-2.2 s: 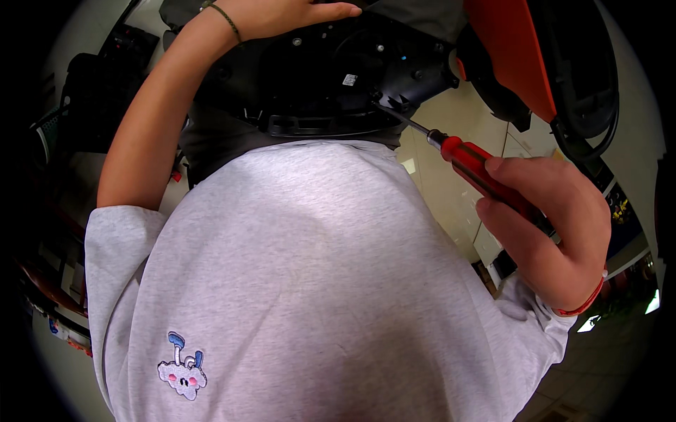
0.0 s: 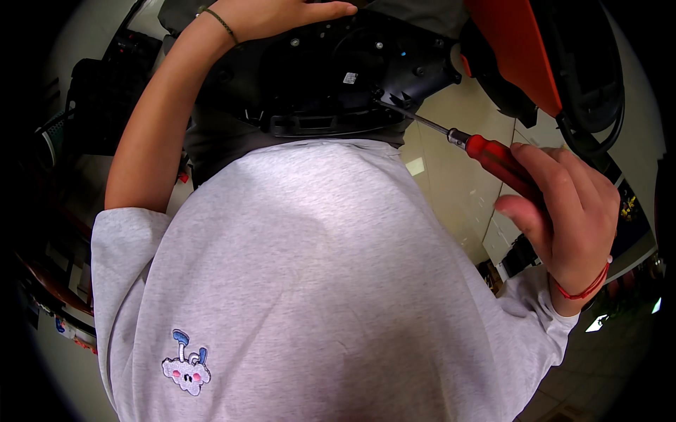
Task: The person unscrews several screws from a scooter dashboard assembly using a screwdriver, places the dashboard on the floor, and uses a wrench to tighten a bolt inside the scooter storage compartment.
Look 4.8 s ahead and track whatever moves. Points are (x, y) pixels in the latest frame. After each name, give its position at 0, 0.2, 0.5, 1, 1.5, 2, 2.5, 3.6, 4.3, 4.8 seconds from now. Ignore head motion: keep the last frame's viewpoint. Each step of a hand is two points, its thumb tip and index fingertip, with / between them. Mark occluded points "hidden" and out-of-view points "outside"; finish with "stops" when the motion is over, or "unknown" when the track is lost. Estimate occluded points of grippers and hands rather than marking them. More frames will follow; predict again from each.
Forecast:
red-handled screwdriver: (475, 146) (470, 140) (467, 151) (475, 145) (465, 148) (476, 142) (469, 151) (474, 142) (459, 147) (463, 154)
small black screw: (377, 101) (376, 100) (378, 101) (377, 101) (377, 98) (380, 98) (386, 100) (386, 101) (394, 104) (392, 103)
right hand: (514, 190)/(526, 163) (511, 195)/(522, 168) (502, 204)/(519, 162) (501, 195)/(517, 163) (494, 204)/(514, 170) (493, 194)/(511, 161) (501, 200)/(519, 172) (484, 191)/(509, 158) (462, 189)/(499, 146) (456, 169)/(466, 139)

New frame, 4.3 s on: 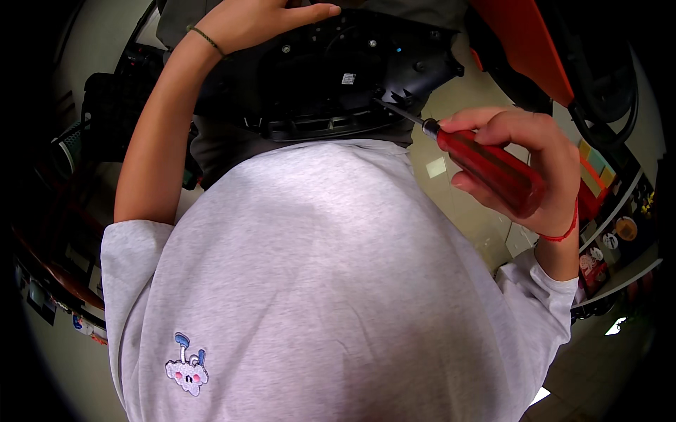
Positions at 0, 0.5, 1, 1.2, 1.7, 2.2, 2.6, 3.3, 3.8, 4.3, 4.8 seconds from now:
red-handled screwdriver: (449, 140) (454, 147) (557, 151) (539, 141) (486, 127) (486, 139) (478, 142) (480, 143) (482, 144) (483, 130) (477, 119)
small black screw: hidden hidden hidden hidden (255, 95) (268, 97) (274, 103) (272, 91) (265, 84) (270, 87) (274, 90)
left hand: (339, 10)/(305, 13) (334, 10)/(311, 10) (214, 46)/(244, 41) (232, 90)/(258, 90) (251, 91)/(264, 84) (258, 94)/(270, 90) (261, 89)/(277, 85) (258, 75)/(266, 80) (256, 77)/(263, 78) (263, 83)/(270, 79) (270, 95)/(277, 83)
right hand: (458, 186)/(490, 135) (451, 165)/(454, 130) (595, 203)/(588, 140) (582, 197)/(569, 129) (524, 156)/(508, 106) (525, 179)/(515, 125) (520, 195)/(511, 130) (514, 199)/(511, 137) (516, 214)/(518, 143) (523, 162)/(511, 106) (528, 149)/(500, 86)

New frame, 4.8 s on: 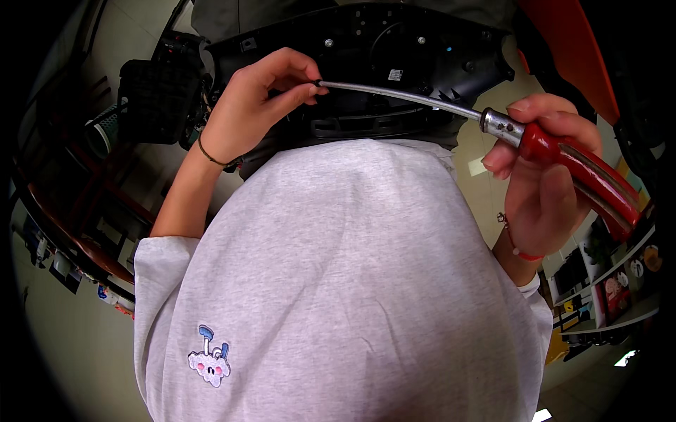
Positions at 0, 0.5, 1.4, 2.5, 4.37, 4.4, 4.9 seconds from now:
red-handled screwdriver: (518, 135) (434, 174) (389, 218) (386, 204) (337, 184) (337, 185) (350, 204)
small black screw: (317, 83) hidden hidden (311, 106) (306, 104) (307, 104) (323, 99)
left hand: (312, 89)/(319, 76) (322, 106)/(329, 96) (323, 108)/(331, 100) (282, 86)/(293, 74) (406, 343)/(388, 328) (407, 346)/(389, 332) (405, 354)/(385, 337)
right hand: (565, 174)/(543, 101) (430, 202)/(445, 146) (360, 251)/(378, 208) (351, 237)/(374, 190) (363, 249)/(371, 231) (363, 249)/(372, 231) (363, 240)/(360, 232)

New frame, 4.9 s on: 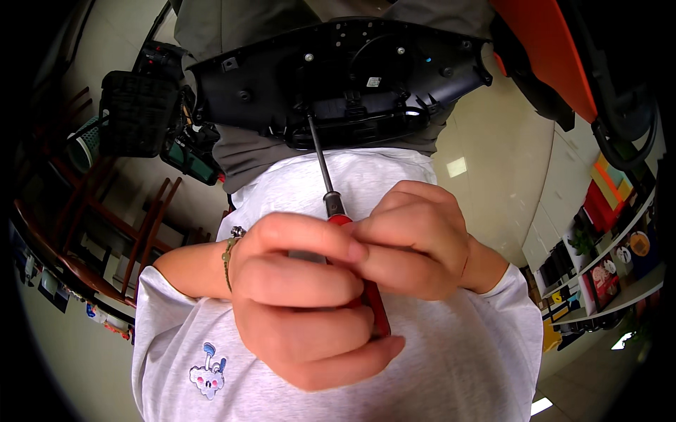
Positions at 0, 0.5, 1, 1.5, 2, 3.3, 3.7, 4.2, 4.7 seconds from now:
red-handled screwdriver: (338, 216) (329, 211) (331, 205) (329, 207) (346, 219) (471, 212) (489, 237) (530, 251) (452, 186)
black scooter dashboard assembly: (351, 81) (351, 81) (351, 81) (351, 81) (351, 81) (325, 103) (327, 111) (301, 122) (239, 147)
small black screw: (308, 114) (309, 113) (310, 113) (309, 113) (311, 116) (316, 131) (337, 142) (338, 166) (272, 174)
left hand: (401, 356)/(381, 342) (393, 340)/(381, 340) (388, 355)/(388, 338) (390, 343)/(373, 331) (388, 335)/(376, 333) (218, 98)/(243, 71) (217, 120)/(272, 55) (162, 152)/(219, 49) (138, 197)/(173, 120)
right hand: (351, 250)/(349, 243) (353, 251)/(346, 240) (350, 240)/(350, 233) (354, 247)/(346, 242) (357, 244)/(357, 238) (494, 245)/(494, 231) (500, 254)/(511, 251) (540, 273)/(564, 262) (477, 199)/(481, 186)

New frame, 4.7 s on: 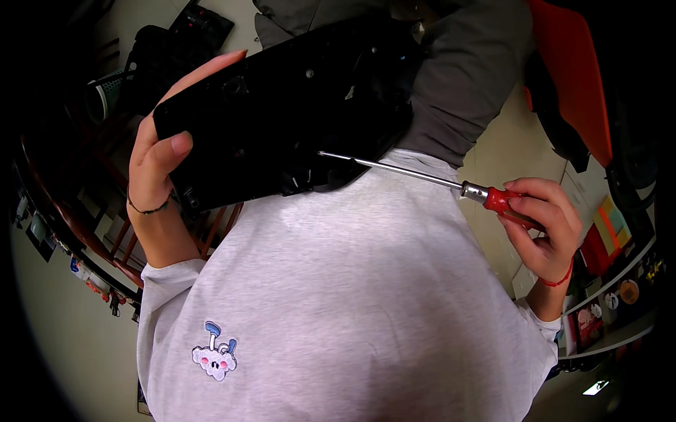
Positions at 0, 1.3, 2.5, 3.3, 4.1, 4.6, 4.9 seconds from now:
red-handled screwdriver: (488, 197) (482, 197) (481, 191) (471, 199) (470, 194) (573, 200) (587, 197)
black scooter dashboard assembly: (296, 116) (360, 70) (350, 83) (347, 85) (346, 96) (327, 95) (329, 89)
left hand: (181, 137)/(234, 70) (142, 98)/(202, 130) (142, 93)/(192, 125) (142, 90)/(191, 125) (131, 105)/(188, 118) (216, 118)/(222, 59) (195, 91)/(204, 67)
right hand: (505, 214)/(516, 200) (499, 219)/(509, 194) (497, 217)/(519, 189) (491, 221)/(508, 198) (485, 223)/(507, 192) (621, 220)/(598, 193) (632, 190)/(628, 181)

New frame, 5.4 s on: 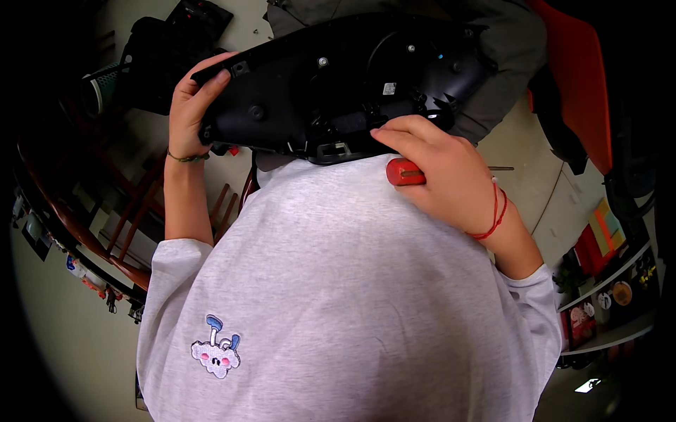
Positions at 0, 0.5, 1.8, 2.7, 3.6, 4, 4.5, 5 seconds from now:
red-handled screwdriver: (407, 172) (408, 183) (446, 144) (521, 102) (522, 111) (520, 112) (523, 112) (527, 109)
black scooter dashboard assembly: (354, 89) (362, 87) (374, 72) (384, 75) (395, 82) (378, 79) (391, 87) (392, 86)
left hand: (226, 74)/(234, 53) (235, 66)/(236, 49) (230, 40)/(237, 27) (243, 31)/(251, 29) (404, 70)/(407, 55) (370, 75)/(378, 50) (347, 166)/(353, 141) (345, 160)/(365, 130)
right hand: (399, 173)/(386, 139) (400, 178)/(386, 144) (423, 137)/(434, 116) (501, 91)/(507, 83) (506, 104)/(508, 89) (503, 106)/(504, 92) (505, 104)/(505, 90) (509, 100)/(509, 85)

